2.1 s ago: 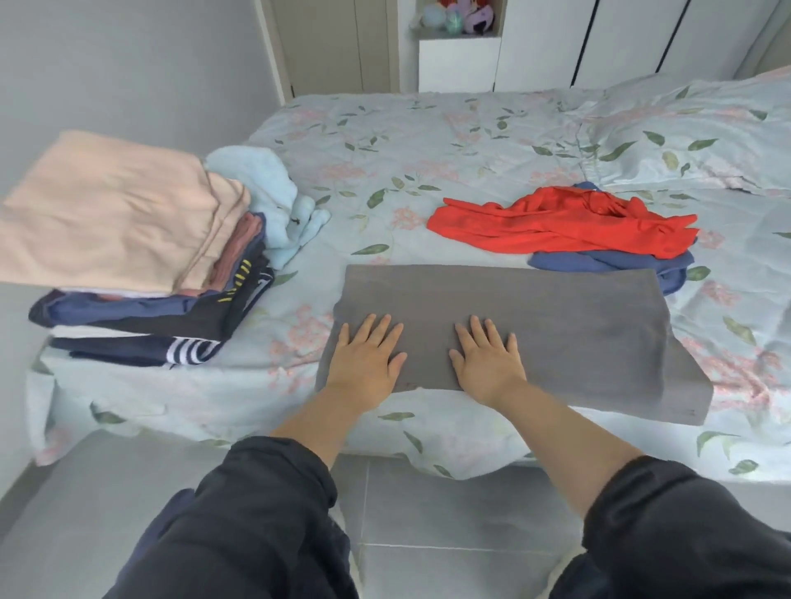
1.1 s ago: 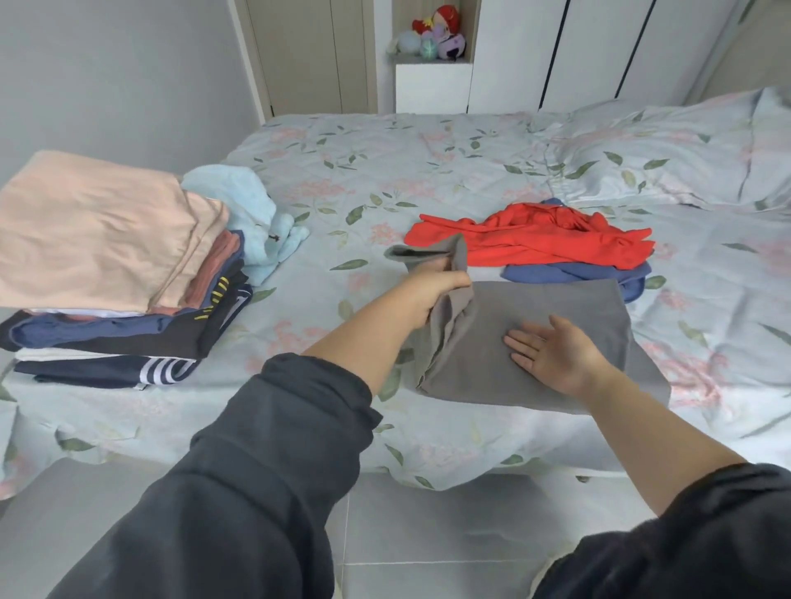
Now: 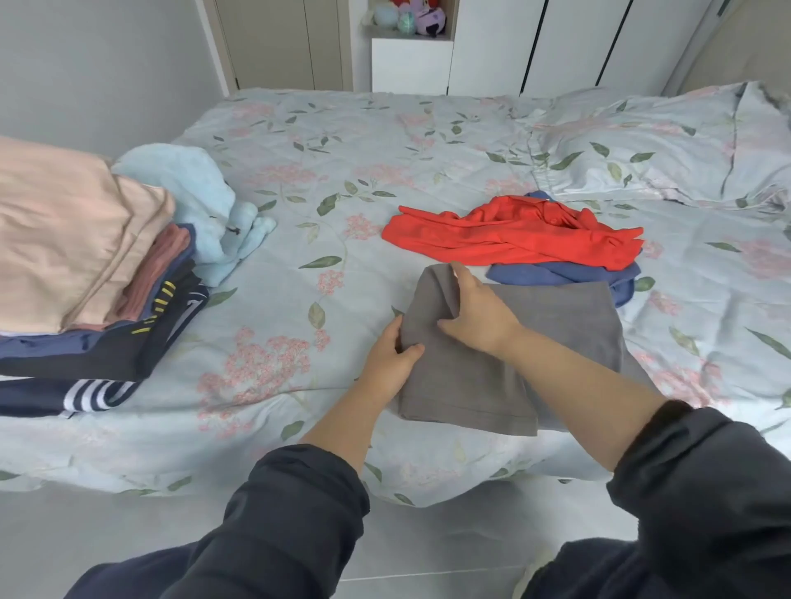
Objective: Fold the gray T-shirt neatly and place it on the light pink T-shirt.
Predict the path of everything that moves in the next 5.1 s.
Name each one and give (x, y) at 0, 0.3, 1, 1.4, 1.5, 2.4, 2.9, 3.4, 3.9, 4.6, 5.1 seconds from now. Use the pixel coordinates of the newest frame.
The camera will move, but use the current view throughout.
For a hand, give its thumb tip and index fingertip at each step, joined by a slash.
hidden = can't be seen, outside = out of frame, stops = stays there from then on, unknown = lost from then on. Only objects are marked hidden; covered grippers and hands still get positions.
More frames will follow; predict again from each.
gray T-shirt: (501, 352) (492, 351) (480, 356) (481, 357) (482, 353) (507, 352) (511, 349) (519, 348) (545, 353) (542, 364) (472, 296)
left hand: (419, 346)/(413, 316) (441, 357)/(423, 306) (436, 352)/(418, 312) (438, 362)/(424, 313) (437, 366)/(424, 316) (438, 353)/(428, 314) (440, 353)/(426, 309) (469, 347)/(451, 301) (501, 348)/(459, 306) (526, 396)/(513, 383) (405, 296)/(407, 300)
right hand: (440, 319)/(455, 268) (469, 274)/(459, 277) (416, 283)/(443, 280) (436, 289)/(438, 299) (433, 280)/(432, 287) (511, 272)/(522, 308) (482, 324)/(500, 330) (499, 321)/(499, 316) (621, 342)/(630, 350) (607, 344)/(608, 360) (552, 281)/(543, 285)

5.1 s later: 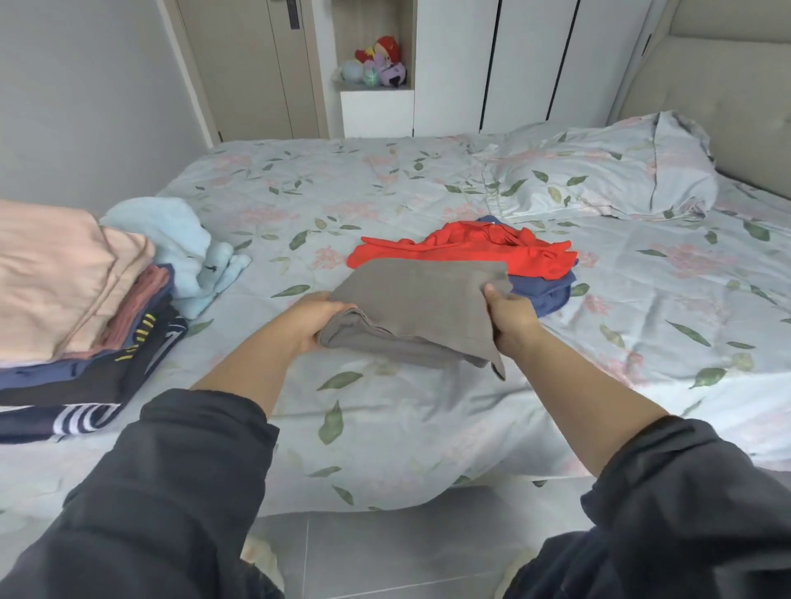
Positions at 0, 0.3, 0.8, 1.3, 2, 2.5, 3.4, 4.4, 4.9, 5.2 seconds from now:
gray T-shirt: (420, 309) (397, 364) (397, 370) (401, 376) (405, 361) (405, 361) (405, 351) (355, 315) (298, 306) (280, 298)
left hand: (356, 311)/(359, 315) (349, 351)/(336, 320) (373, 376)/(366, 341) (365, 375)/(363, 343) (290, 398)/(295, 387) (304, 364)/(292, 374) (281, 390)/(327, 355) (327, 238)/(324, 234) (198, 199)/(211, 202) (106, 197)/(111, 193)
right hand: (483, 290)/(479, 295) (449, 348)/(444, 371) (457, 320)/(472, 319) (445, 314)/(456, 298) (389, 369)/(398, 343) (393, 379)/(392, 350) (396, 425)/(374, 378) (321, 281)/(354, 257) (349, 292)/(333, 288) (289, 230)/(290, 231)

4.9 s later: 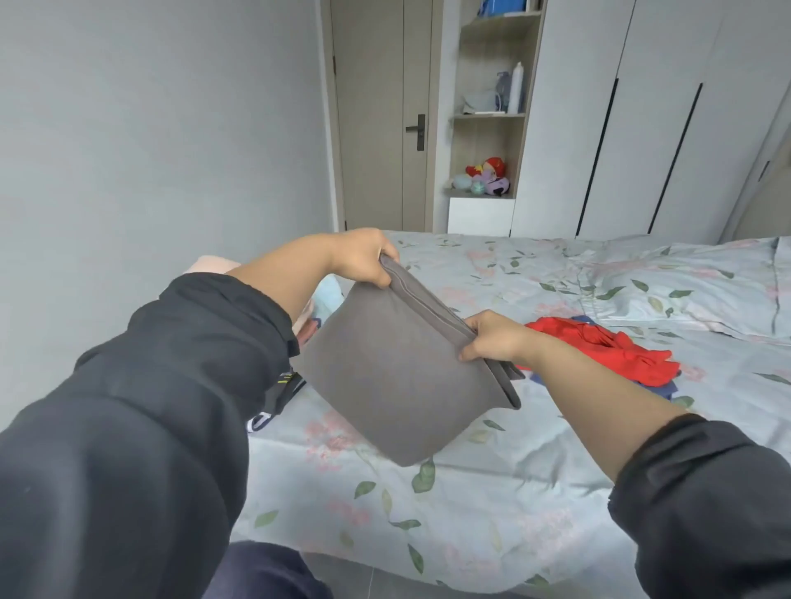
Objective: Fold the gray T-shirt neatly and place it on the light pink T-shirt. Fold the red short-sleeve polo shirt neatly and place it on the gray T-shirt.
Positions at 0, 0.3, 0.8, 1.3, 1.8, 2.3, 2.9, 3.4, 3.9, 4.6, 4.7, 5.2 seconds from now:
gray T-shirt: (402, 368) (386, 358) (268, 192) (244, 312) (255, 297) stops
red short-sleeve polo shirt: (606, 351) (606, 351) (606, 351) (606, 351) (606, 351) (606, 351) (606, 351) (538, 329) (525, 335) (528, 369) (531, 378) (527, 398)
left hand: (381, 281)/(387, 283) (324, 273)/(326, 270) (156, 176)/(159, 165) (221, 297)/(215, 281) (262, 305)/(256, 283) (440, 357)/(436, 326) (480, 411)/(473, 386) (479, 404)/(472, 384) (482, 398)/(474, 366) (503, 434)/(505, 404) (495, 434)/(494, 418) (511, 439)/(486, 439)
right hand: (466, 359)/(454, 353) (430, 307)/(430, 308) (318, 182)/(305, 171) (248, 329)/(254, 308) (294, 319)/(302, 302) (485, 366)/(492, 340) (563, 397)/(570, 378) (570, 362)/(566, 355) (530, 388)/(544, 375) (539, 410)/(536, 416) (534, 416)/(532, 421) (552, 444)/(543, 430)

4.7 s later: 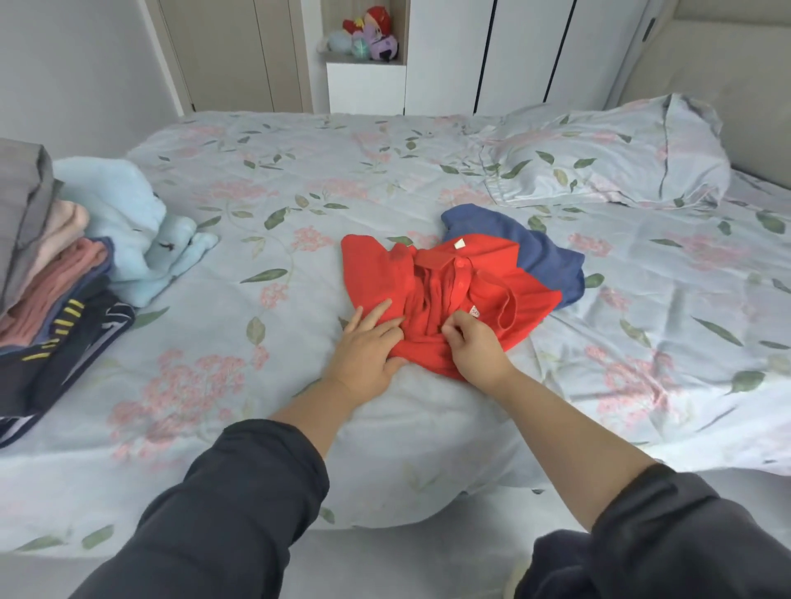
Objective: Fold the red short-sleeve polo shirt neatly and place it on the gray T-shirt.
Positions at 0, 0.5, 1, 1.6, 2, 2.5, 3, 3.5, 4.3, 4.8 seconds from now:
red short-sleeve polo shirt: (447, 300) (437, 337) (412, 353) (417, 395) (419, 397) (421, 486) (448, 476) (420, 457) (411, 598) (376, 395)
left hand: (401, 359)/(398, 340) (420, 367)/(389, 374) (439, 341)/(396, 300) (419, 396)/(434, 389) (400, 367)/(382, 320) (409, 393)/(394, 383) (373, 367)/(378, 344) (343, 344)/(332, 338) (276, 401)/(279, 382) (258, 228)/(253, 187)
right hand: (446, 329)/(444, 336) (468, 359)/(457, 343) (495, 317)/(516, 303) (505, 307)/(491, 292) (470, 324)/(500, 314) (467, 340)/(455, 336) (473, 348)/(464, 355) (490, 315)/(507, 326) (531, 298)/(535, 313) (496, 201)/(480, 186)

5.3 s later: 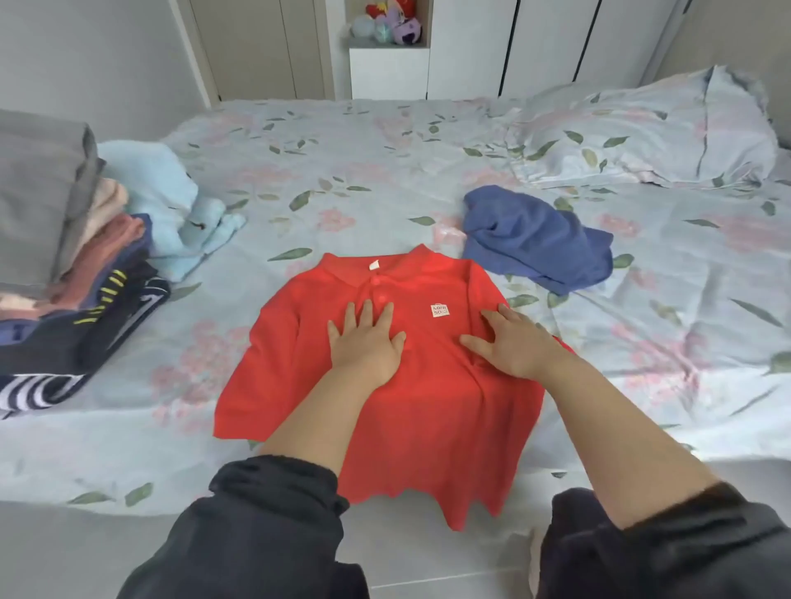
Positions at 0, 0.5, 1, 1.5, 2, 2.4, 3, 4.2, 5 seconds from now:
red short-sleeve polo shirt: (402, 377) (402, 381) (397, 381) (413, 380) (405, 383) (409, 362) (410, 376) (418, 368) (412, 374)
left hand: (400, 328)/(387, 299) (405, 326)/(395, 298) (459, 345)/(448, 306) (453, 354)/(449, 319) (332, 279)/(303, 271) (333, 244)/(325, 241) (303, 316)/(278, 292) (205, 361)/(192, 338) (198, 361)/(201, 371)
right hand: (460, 338)/(482, 307) (605, 301)/(599, 302) (578, 332)/(583, 342) (524, 311)/(527, 282) (447, 280)/(460, 268) (460, 245)/(464, 242) (401, 318)/(416, 292) (312, 354)/(334, 312) (338, 367)/(345, 331)

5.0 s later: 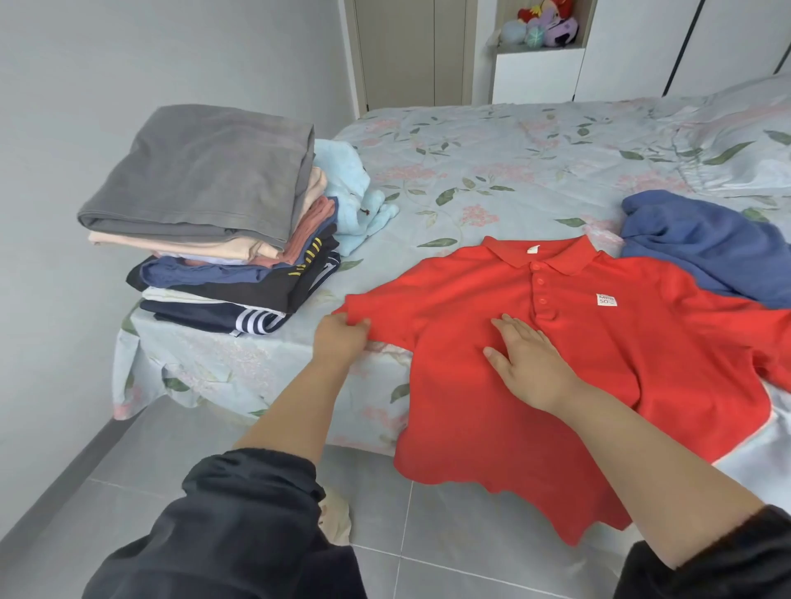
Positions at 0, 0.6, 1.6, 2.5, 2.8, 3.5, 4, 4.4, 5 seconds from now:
left hand: (366, 320)/(366, 329) (411, 375)/(424, 368) (366, 331)/(377, 367) (459, 356)/(450, 303) (417, 334)/(421, 313) (415, 311)/(402, 319) (438, 322)/(429, 288) (447, 340)/(414, 306) (459, 329)/(453, 296)
right hand: (485, 346)/(491, 316) (499, 351)/(502, 322) (489, 346)/(498, 317) (525, 287)/(517, 292) (493, 313)/(513, 293) (502, 300)/(503, 336) (509, 301)/(527, 312) (475, 308)/(484, 276) (494, 323)/(494, 293)

